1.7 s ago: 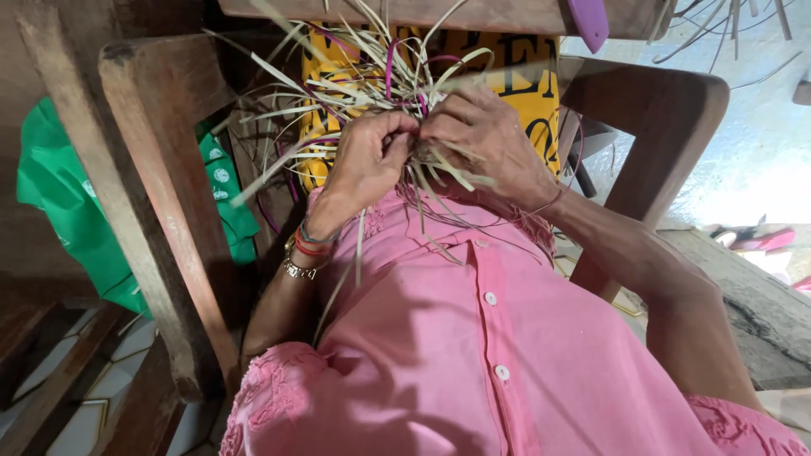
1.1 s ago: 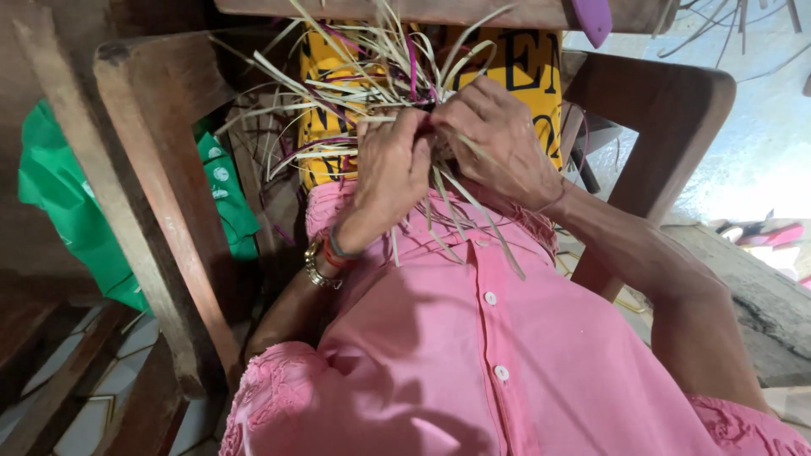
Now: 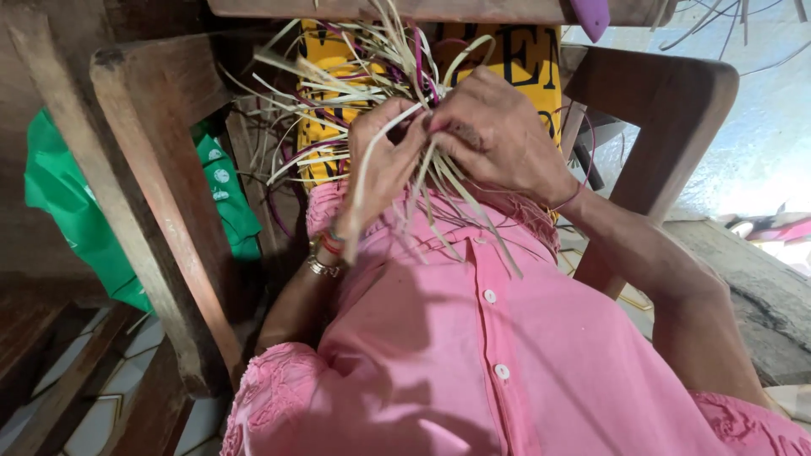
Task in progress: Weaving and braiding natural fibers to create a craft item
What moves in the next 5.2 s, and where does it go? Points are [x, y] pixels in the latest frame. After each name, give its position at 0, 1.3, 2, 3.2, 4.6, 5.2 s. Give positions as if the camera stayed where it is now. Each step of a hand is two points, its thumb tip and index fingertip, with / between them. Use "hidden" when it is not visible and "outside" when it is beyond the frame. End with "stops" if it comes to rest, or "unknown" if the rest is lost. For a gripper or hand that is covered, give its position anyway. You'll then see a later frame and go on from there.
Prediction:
left hand: [429, 120]/[432, 124] [426, 121]/[425, 136] [425, 125]/[437, 133] [425, 117]/[426, 109] [424, 128]/[433, 131] [435, 153]/[425, 117]
right hand: [433, 136]/[441, 130] [438, 135]/[442, 134] [439, 140]/[447, 132] [439, 109]/[443, 109] [446, 138]/[448, 134] [443, 128]/[449, 122]

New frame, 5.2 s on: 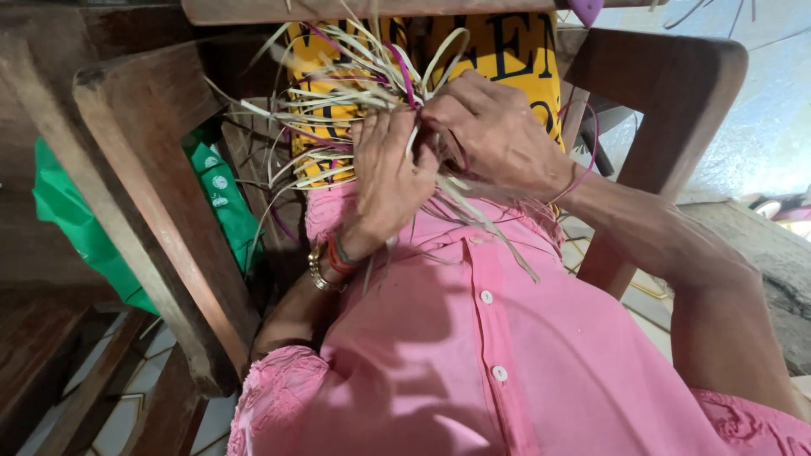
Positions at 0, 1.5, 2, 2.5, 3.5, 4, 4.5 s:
woven cream and magenta fiber craft piece: [419, 117] [424, 96] [407, 95] [403, 100] [406, 91] [410, 94] [414, 96]
left hand: [423, 149]/[411, 113] [404, 135]/[405, 136] [415, 96]/[418, 94] [425, 113]/[422, 99] [411, 116]/[403, 110] [421, 117]/[411, 101] [423, 127]/[419, 105]
right hand: [423, 126]/[429, 119] [443, 232]/[390, 195] [416, 121]/[407, 114] [413, 131]/[404, 109] [407, 132]/[400, 109] [413, 142]/[411, 116] [408, 175]/[421, 161]

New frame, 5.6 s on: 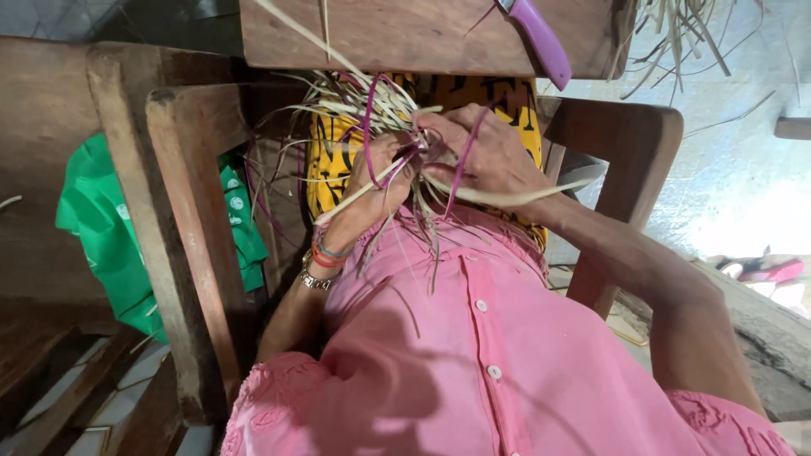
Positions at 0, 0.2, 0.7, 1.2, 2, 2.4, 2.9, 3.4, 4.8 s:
woven cream and magenta fiber craft piece: [422, 137] [422, 135] [441, 143] [430, 137] [438, 136] [439, 138] [440, 134] [438, 135] [433, 139]
left hand: [412, 153]/[416, 162] [414, 154]/[425, 153] [428, 153]/[428, 149] [417, 158]/[427, 152] [432, 158]/[435, 167] [429, 175]/[428, 156] [434, 159]/[445, 161] [431, 161]/[441, 154] [413, 172]/[433, 157]
right hand: [426, 170]/[420, 120] [438, 168]/[431, 144] [491, 144]/[478, 137] [441, 156]/[439, 138] [445, 169]/[438, 162] [444, 143]/[446, 144] [453, 169]/[455, 166] [446, 163]/[449, 145] [433, 162]/[431, 159]

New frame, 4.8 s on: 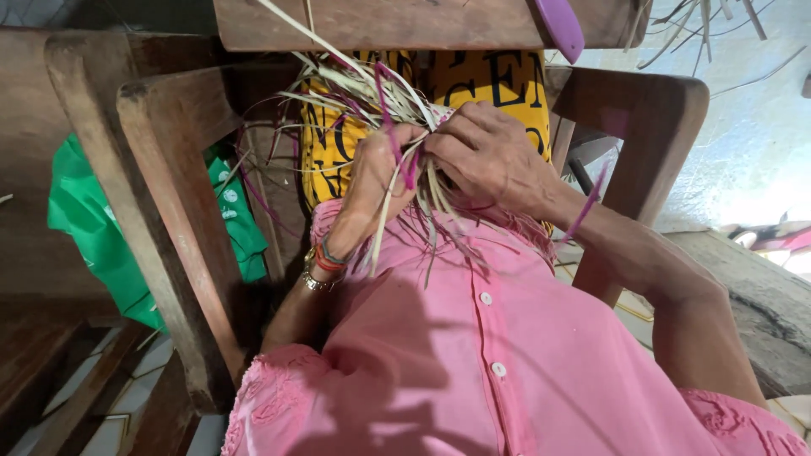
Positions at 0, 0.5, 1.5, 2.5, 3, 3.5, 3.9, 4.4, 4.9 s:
woven cream and magenta fiber craft piece: [431, 127] [442, 125] [438, 131] [451, 118] [449, 122] [438, 126] stops
left hand: [410, 162]/[431, 146] [425, 142]/[423, 135] [445, 151]/[446, 151] [446, 130]/[438, 124] [438, 127]/[436, 125] [426, 141]/[430, 145] [417, 158]/[437, 142] [440, 148]/[449, 139] [435, 152]/[435, 154]
right hand: [432, 153]/[429, 148] [453, 155]/[441, 158] [445, 149]/[454, 143] [490, 125]/[483, 130] [451, 164]/[442, 160] [447, 155]/[442, 144] [439, 150]/[428, 135] [442, 165]/[442, 166] [444, 140]/[454, 123]

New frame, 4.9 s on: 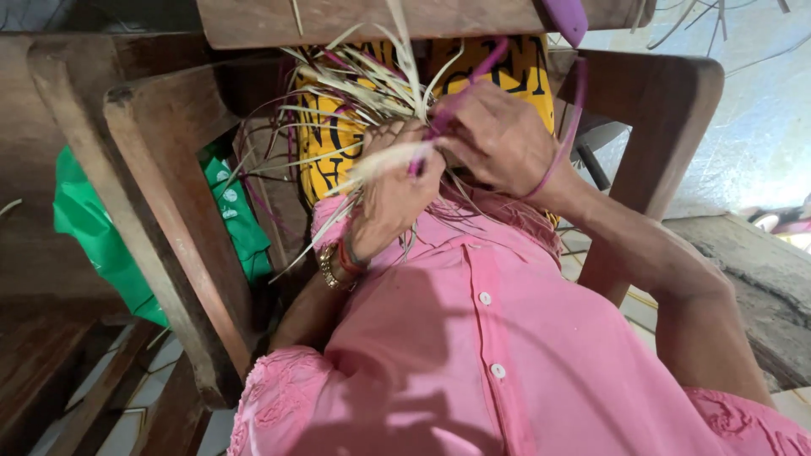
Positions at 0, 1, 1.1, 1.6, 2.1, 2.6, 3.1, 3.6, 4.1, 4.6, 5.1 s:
woven cream and magenta fiber craft piece: [433, 119] [439, 112] [440, 114] [442, 119] [429, 117] [429, 120] [436, 124] [437, 124] [442, 124] [451, 132] [437, 120]
left hand: [429, 144]/[429, 146] [432, 134]/[437, 123] [431, 135]/[438, 125] [434, 123]/[426, 135] [414, 145]/[410, 141] [418, 150]/[425, 142] [429, 157]/[430, 146] [429, 145]/[437, 143] [438, 140]/[443, 135] [434, 141]/[424, 143] [434, 137]/[434, 123]
right hand: [436, 132]/[446, 114] [454, 139]/[441, 126] [441, 150]/[440, 130] [424, 192]/[421, 186] [422, 137]/[424, 128] [433, 154]/[439, 150] [453, 145]/[446, 147] [443, 153]/[453, 145] [442, 141]/[453, 119] [636, 118]/[559, 180] [439, 140]/[440, 112]

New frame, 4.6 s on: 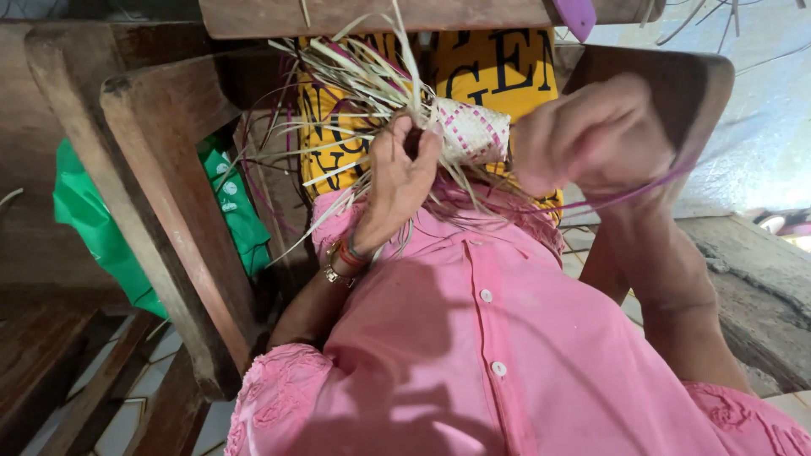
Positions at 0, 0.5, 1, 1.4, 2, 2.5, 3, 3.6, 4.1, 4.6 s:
woven cream and magenta fiber craft piece: [454, 129] [439, 117] [445, 124] [434, 116] [438, 124] [438, 119] [439, 120] [438, 118] [439, 115] [460, 121]
left hand: [436, 138]/[425, 140] [436, 134]/[436, 120] [439, 137]/[437, 142] [420, 141]/[431, 139] [426, 141]/[426, 139] [441, 151]/[437, 147] [444, 148]/[443, 132] [431, 143]/[432, 131] [433, 140]/[435, 135] [442, 126]/[446, 139]
right hand: [641, 117]/[561, 180] [440, 137]/[443, 109] [456, 166]/[429, 166] [449, 140]/[429, 119] [449, 155]/[444, 158] [441, 131]/[451, 122] [445, 130]/[455, 113] [441, 132]/[441, 115] [458, 132]/[444, 125] [442, 192]/[437, 194]

